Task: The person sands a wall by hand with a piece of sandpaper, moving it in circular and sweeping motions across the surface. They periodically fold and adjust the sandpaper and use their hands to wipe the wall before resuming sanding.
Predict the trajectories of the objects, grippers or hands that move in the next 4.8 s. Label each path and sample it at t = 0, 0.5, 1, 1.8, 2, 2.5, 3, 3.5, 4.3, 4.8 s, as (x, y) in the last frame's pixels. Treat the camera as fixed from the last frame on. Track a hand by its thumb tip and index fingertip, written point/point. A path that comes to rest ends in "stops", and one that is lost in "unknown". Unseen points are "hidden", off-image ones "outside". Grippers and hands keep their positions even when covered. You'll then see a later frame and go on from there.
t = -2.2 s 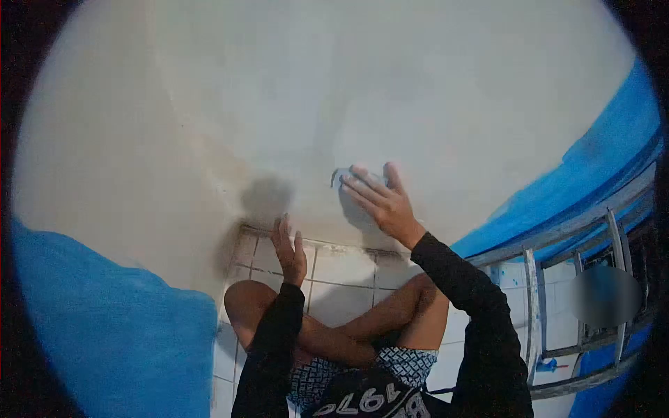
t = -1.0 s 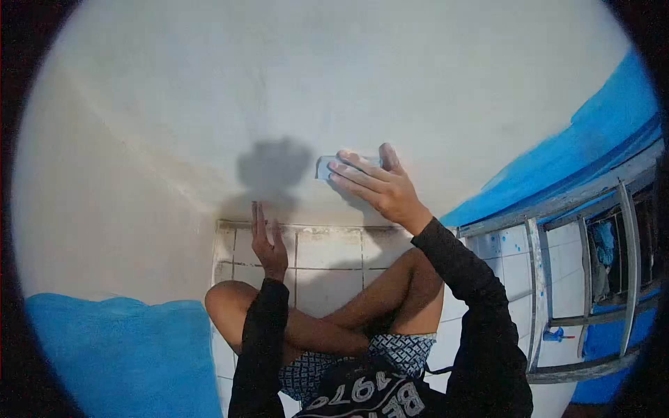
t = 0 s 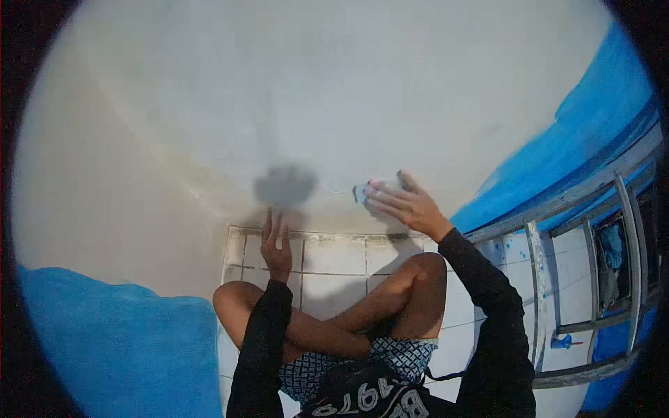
pale blue-gray sandpaper: (374, 193) (391, 179) (379, 196) (379, 201) (390, 183) (416, 164) (427, 129) (513, 88) outside outside
left hand: (285, 228)/(280, 213) (297, 232)/(289, 212) (305, 234)/(295, 214) (307, 238)/(305, 220) (303, 240)/(304, 222) (306, 242)/(308, 224) (306, 243)/(308, 230) stops
right hand: (388, 209)/(369, 199) (399, 199)/(383, 183) (386, 212)/(369, 200) (392, 209)/(378, 199) (395, 207)/(380, 196) (414, 182)/(408, 167) (432, 152)/(418, 134) (492, 119)/(481, 85) (471, 11)/outside (401, 17)/outside

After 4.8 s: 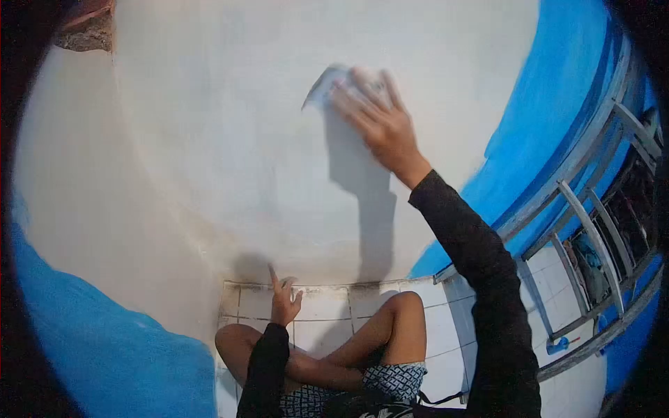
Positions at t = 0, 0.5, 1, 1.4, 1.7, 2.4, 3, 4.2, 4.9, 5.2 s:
pale blue-gray sandpaper: (339, 90) (308, 219) (319, 266) (330, 264) (333, 249) (334, 265) (336, 252) (342, 266) (334, 265) (330, 266)
left hand: (299, 292)/(296, 280) (299, 288)/(291, 274) (323, 284)/(310, 271) (321, 262)/(319, 259) (317, 245)/(316, 247) (326, 260)/(319, 257) (328, 247)/(326, 244) (328, 265)/(324, 259) (324, 261)/(314, 262) (327, 260)/(311, 261)
right hand: (358, 114)/(331, 94) (330, 232)/(307, 219) (330, 263)/(326, 253) (340, 252)/(330, 252) (358, 263)/(357, 253) (352, 282)/(353, 277) (352, 244)/(349, 238) (357, 290)/(353, 282) (342, 282)/(345, 275) (341, 286)/(343, 282)

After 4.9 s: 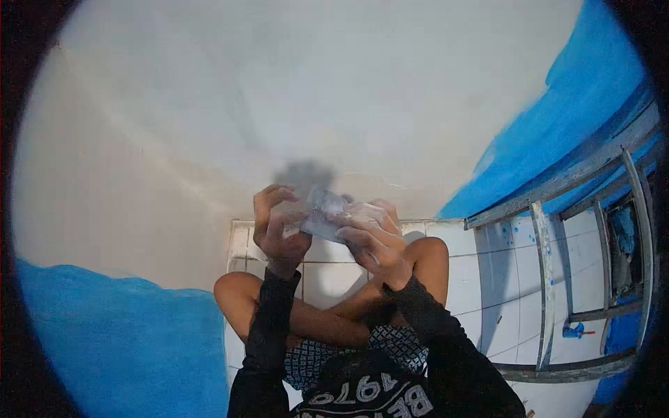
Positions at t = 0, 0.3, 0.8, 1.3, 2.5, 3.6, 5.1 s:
pale blue-gray sandpaper: (327, 215) (323, 217) (341, 169) (349, 181) (261, 124) (308, 125) (248, 100)
left hand: (315, 209)/(300, 212) (319, 207)/(296, 210) (325, 183)/(308, 171) (331, 196)/(357, 174) (277, 134)/(269, 109) (308, 150)/(322, 129) (269, 118)/(274, 89)
right hand: (340, 238)/(341, 231) (338, 243)/(338, 239) (356, 157)/(365, 155) (360, 154)/(359, 162) (356, 250)/(354, 248) (344, 182)/(355, 153) (369, 227)/(371, 214)

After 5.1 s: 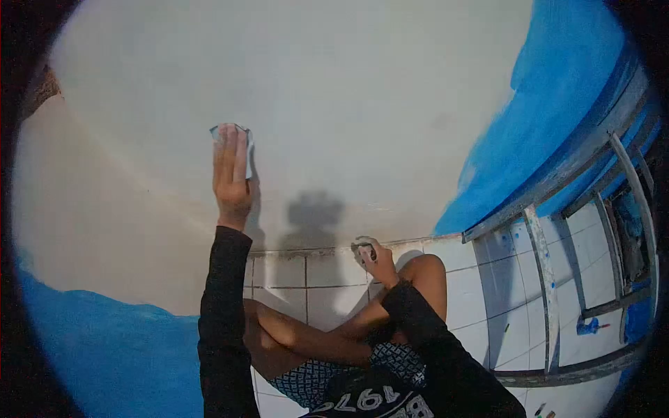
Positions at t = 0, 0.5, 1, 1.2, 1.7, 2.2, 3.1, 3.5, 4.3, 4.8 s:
pale blue-gray sandpaper: (233, 146) (270, 154) (223, 144) (251, 146) (212, 152) (277, 166) (243, 169) (241, 164) (308, 180) (284, 179)
left hand: (253, 160)/(253, 135) (261, 175)/(272, 149) (241, 169)/(244, 141) (257, 174)/(264, 146) (233, 176)/(233, 147) (281, 191)/(289, 171) (261, 191)/(259, 159) (255, 190)/(249, 152) (309, 208)/(320, 184) (289, 202)/(296, 180)
right hand: (363, 250)/(364, 238) (356, 255)/(356, 250) (356, 259)/(356, 254) (357, 261)/(358, 254) (357, 261)/(356, 255) (356, 263)/(357, 257) (352, 267)/(354, 258) stops

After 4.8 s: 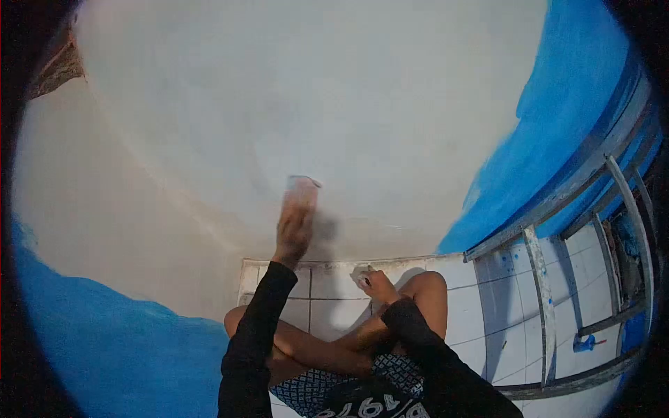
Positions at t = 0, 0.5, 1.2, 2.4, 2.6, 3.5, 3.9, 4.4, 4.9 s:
pale blue-gray sandpaper: (302, 190) (287, 187) (290, 208) (364, 269) (366, 255) (380, 192) (428, 167) (402, 147) (373, 223)
left hand: (304, 212)/(314, 192) (304, 207)/(302, 184) (291, 227)/(294, 197) (317, 278)/(323, 283) (318, 283)/(319, 290) (320, 272)/(329, 273) (324, 275)/(331, 273) stops
right hand: (358, 284)/(358, 276) (358, 281)/(359, 274) (360, 279)/(359, 271) (362, 271)/(370, 276) (365, 257)/(366, 258) (368, 194)/(380, 182) (420, 173)/(430, 153) (380, 149)/(382, 123) (379, 210)/(368, 213)

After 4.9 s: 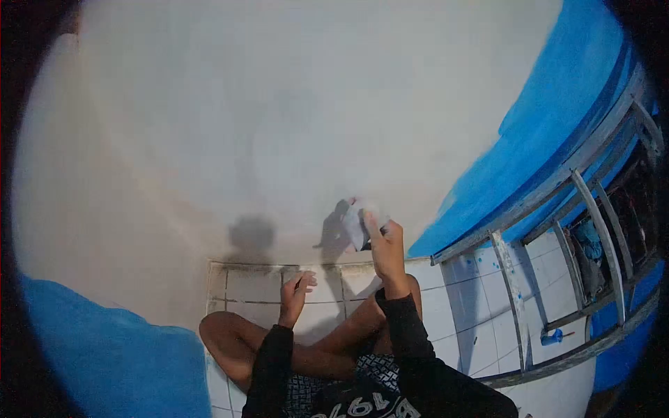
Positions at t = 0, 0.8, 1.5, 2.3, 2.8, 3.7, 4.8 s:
pale blue-gray sandpaper: (365, 224) (340, 241) (380, 167) (348, 144) (335, 151) (329, 148) (310, 187)
left hand: (308, 277)/(312, 275) (314, 244)/(321, 234) (304, 280)/(313, 279) (322, 288)/(322, 285) (326, 293)/(323, 290) (326, 309)/(326, 297) (328, 309)/(329, 300)
right hand: (373, 211)/(359, 214) (343, 236)/(326, 232) (362, 175)/(361, 150) (328, 168)/(318, 140) (339, 158)/(316, 139) (328, 166)/(296, 149) (314, 205)/(282, 195)

